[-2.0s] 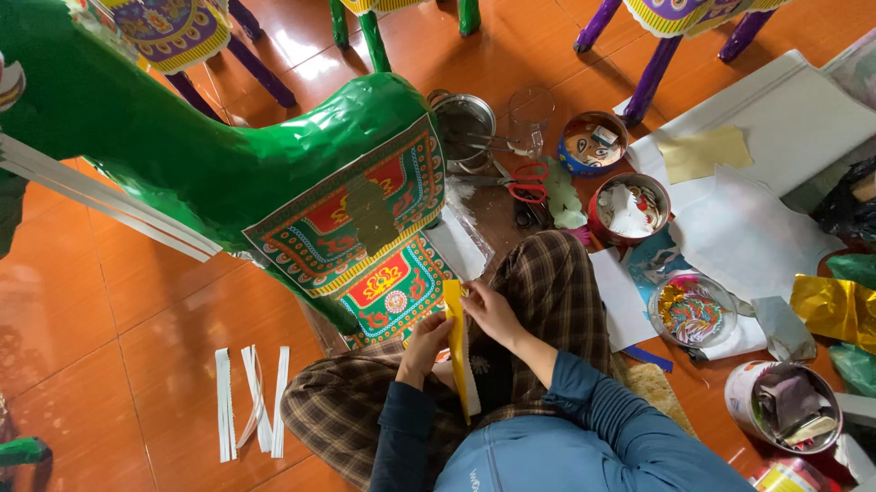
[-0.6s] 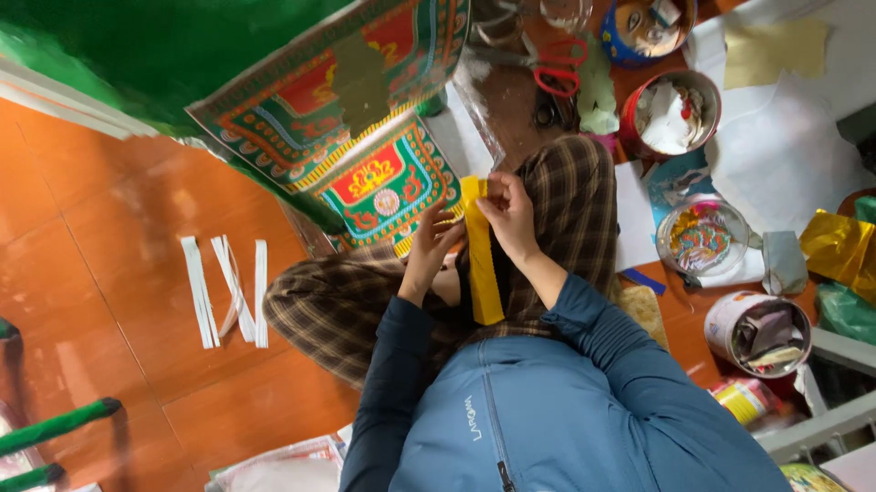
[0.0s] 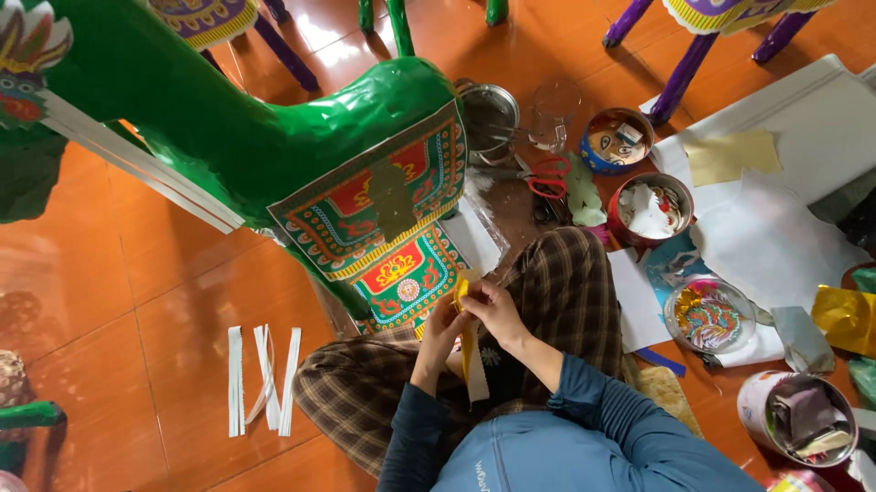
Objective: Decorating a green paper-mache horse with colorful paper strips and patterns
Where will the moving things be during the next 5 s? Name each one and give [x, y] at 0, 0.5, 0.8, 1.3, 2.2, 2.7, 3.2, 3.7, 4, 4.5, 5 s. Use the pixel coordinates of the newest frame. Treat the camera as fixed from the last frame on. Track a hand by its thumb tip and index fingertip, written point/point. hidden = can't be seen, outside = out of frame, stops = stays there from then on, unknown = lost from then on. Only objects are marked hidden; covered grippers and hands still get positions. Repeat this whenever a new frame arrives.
yellow fringed paper mane strip: [465, 328] [441, 311] [429, 304] [427, 297] [446, 312] [470, 295] [465, 292] [457, 286] [464, 292] [456, 291] [428, 290]
yellow and white serrated paper strip: [471, 344] [489, 306] [624, 297] [760, 417] [759, 459] stops
thin glue spreading stick: [500, 174] [500, 174] [500, 174] [500, 174] [500, 174] [500, 174] [500, 174] [510, 169] [515, 166] [483, 174] [497, 192]
left hand: [469, 312]/[460, 290] [410, 299]/[425, 297] [401, 299]/[409, 307] [412, 302]/[422, 301] [427, 325]/[424, 315] [465, 338]/[439, 296] [466, 341]/[463, 339] [461, 325]/[449, 310] [464, 329]/[457, 313] [457, 330]/[447, 312] [439, 316]/[437, 316]
right hand: [455, 299]/[459, 295] [498, 286]/[501, 278] [647, 256]/[659, 248] [692, 365]/[692, 357] [467, 312]/[444, 312] [449, 304]/[460, 319] [502, 244]/[492, 217] [517, 165]/[510, 156] [497, 203]/[494, 187] [477, 199]/[473, 197] [501, 204]/[493, 206]

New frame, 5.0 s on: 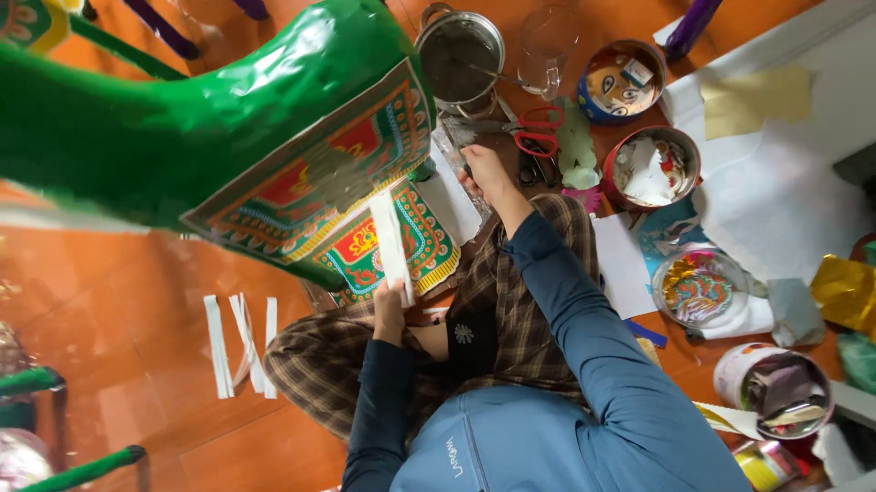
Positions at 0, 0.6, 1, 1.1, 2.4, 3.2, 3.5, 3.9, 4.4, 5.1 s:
yellow fringed paper mane strip: [391, 246] [401, 230] [407, 231] [406, 229] [406, 231] [407, 241] [403, 236] [400, 231] stops
thin glue spreading stick: [454, 148] [425, 283] [382, 244] [372, 241] [417, 306] [369, 225] [363, 221] [359, 232] [381, 272] [381, 281]
left hand: [405, 274]/[403, 272] [422, 254]/[413, 248] [431, 260]/[417, 252] [432, 259]/[421, 252] [427, 270]/[426, 264] [415, 263]/[418, 264] [412, 263]/[417, 268] [412, 262]/[420, 271] [411, 249]/[405, 250] [409, 255]/[415, 255]
right hand: [466, 149]/[457, 151] [471, 282]/[462, 265] [447, 248]/[431, 234] [440, 242]/[426, 231] [490, 320]/[470, 303] [418, 234]/[402, 224] [416, 234]/[401, 223] [421, 251]/[405, 235] [452, 288]/[430, 273] [449, 293]/[429, 278]

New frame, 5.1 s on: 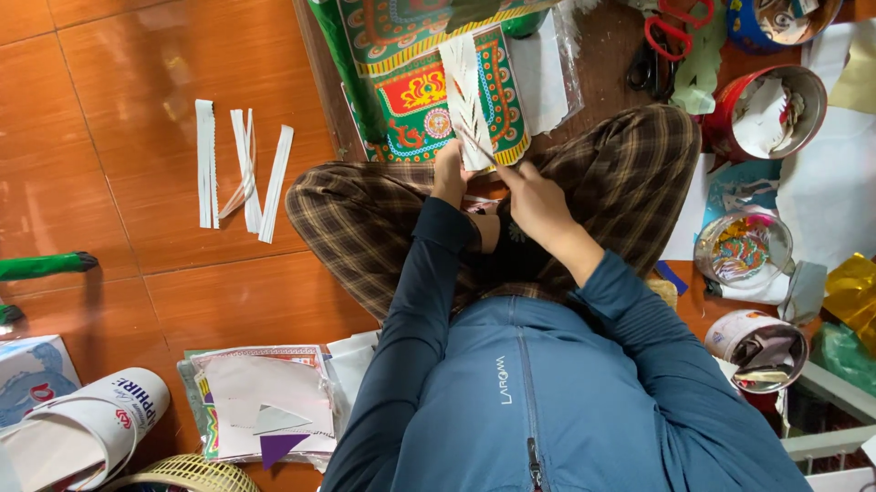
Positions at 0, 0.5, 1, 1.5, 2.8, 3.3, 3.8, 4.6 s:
yellow fringed paper mane strip: [467, 101] [462, 97] [464, 114] [470, 132] [448, 121] [459, 127] [449, 157] [397, 147]
thin glue spreading stick: [483, 150] [499, 192] [538, 186] [478, 109] [626, 31] [646, 37] [646, 37] hidden
left hand: [463, 134]/[465, 137] [465, 143]/[475, 135] [465, 148]/[464, 146] [469, 178]/[482, 175] [448, 162]/[462, 153] [463, 153]/[478, 161] [471, 201]/[463, 136] [291, 247]/[216, 210]
right hand: [515, 191]/[498, 167] [533, 232]/[515, 208] [559, 221]/[549, 194] [500, 140]/[486, 122] [554, 93]/[555, 99] [480, 166]/[481, 170] [469, 181]/[460, 186] [598, 36]/outside

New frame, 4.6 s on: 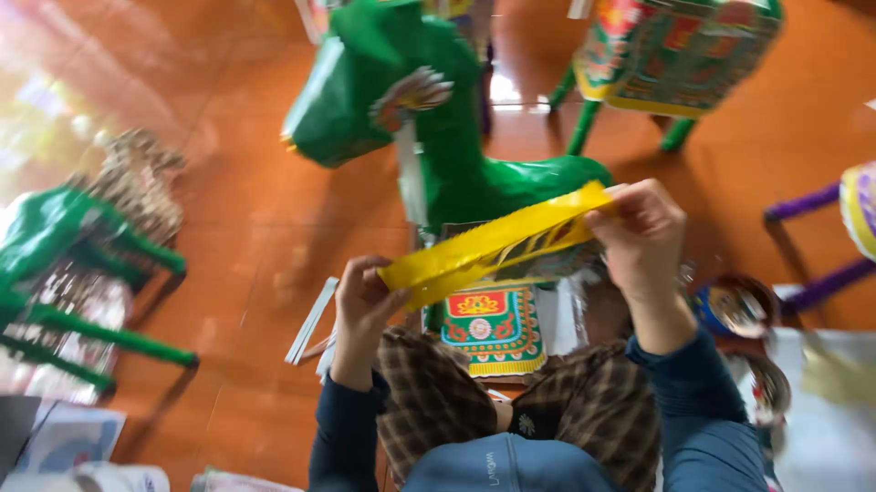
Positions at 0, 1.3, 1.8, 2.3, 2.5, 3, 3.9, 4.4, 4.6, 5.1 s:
yellow fringed paper mane strip: [495, 246] [383, 3] [380, 19] [431, 29] [418, 41] [404, 55] [392, 34] [400, 25] stops
left hand: [412, 295]/[388, 262] [298, 17]/[287, 3] [315, 20]/[300, 13] [307, 25]/[301, 16] [307, 27]/[299, 11] [308, 32]/[302, 21] [306, 15]/[299, 8] outside stops

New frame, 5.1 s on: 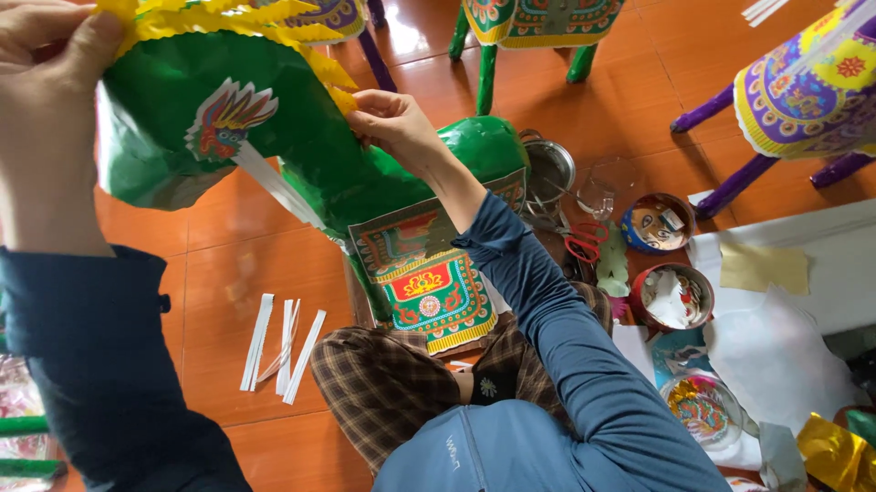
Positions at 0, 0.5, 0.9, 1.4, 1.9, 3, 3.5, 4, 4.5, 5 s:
green paper-mache horse: [356, 184] [356, 184] [356, 184] [356, 184] [356, 184] [356, 184] [356, 184] [392, 184] [413, 157] [421, 138]
yellow fringed paper mane strip: [246, 21] [237, 28] [247, 40] [248, 26] [238, 26] [269, 42] [269, 7] stops
left hand: [107, 21]/[96, 18] [110, 23]/[98, 22] [127, 36]/[111, 23] [137, 32]/[120, 18] [110, 33]/[95, 24] [107, 54]/[86, 34] [185, 177]/[146, 158] [414, 300]/[404, 285] [452, 309]/[432, 295] [395, 298]/[393, 293]
right hand: [351, 117]/[344, 109] [351, 127]/[340, 106] [316, 80]/[322, 19] [343, 108]/[347, 57] [343, 123]/[341, 87] [425, 230]/[415, 228] [467, 293]/[459, 286] [484, 350]/[474, 342] [359, 239]/[381, 213] [370, 216]/[381, 200]

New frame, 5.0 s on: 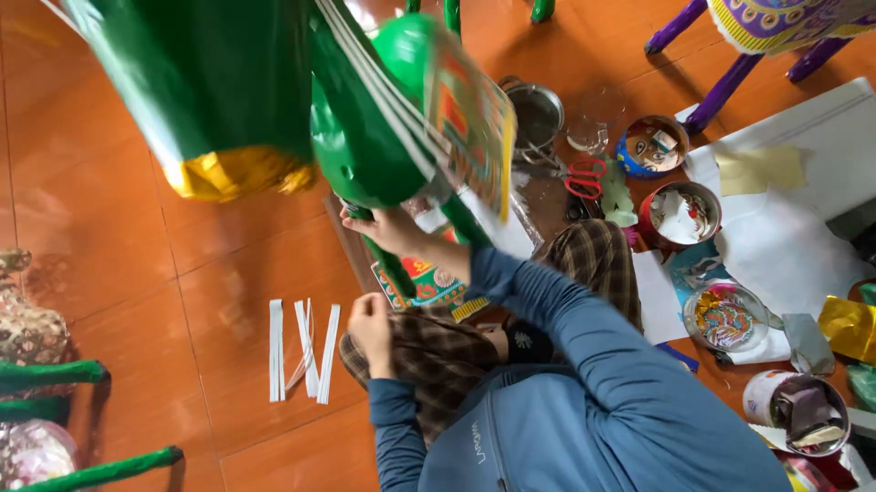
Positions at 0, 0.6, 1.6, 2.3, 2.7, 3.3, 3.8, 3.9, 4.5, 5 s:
green paper-mache horse: [370, 130] [362, 184] [320, 238] [235, 282] [240, 282] [240, 265] [340, 200] [342, 180] [378, 190] [391, 171]
green paper horse with patterned chest and saddle: outside outside outside outside outside outside [411, 47] [411, 47] hidden hidden
left hand: [384, 298]/[382, 293] [382, 296]/[367, 290] [451, 312]/[432, 285] [445, 317]/[431, 302] [445, 326]/[434, 315] [456, 328]/[436, 295] [456, 277]/[444, 268] [432, 295]/[419, 288] [379, 285]/[365, 283] [389, 275]/[370, 273]
right hand: [337, 224]/[344, 204] [440, 218]/[426, 199] [429, 114]/[425, 109] [408, 66]/[416, 56] [404, 69]/[404, 58] [419, 71]/[420, 46] [480, 238]/[480, 249] [485, 236]/[479, 224] [463, 220]/[459, 187] [476, 222]/[488, 177]

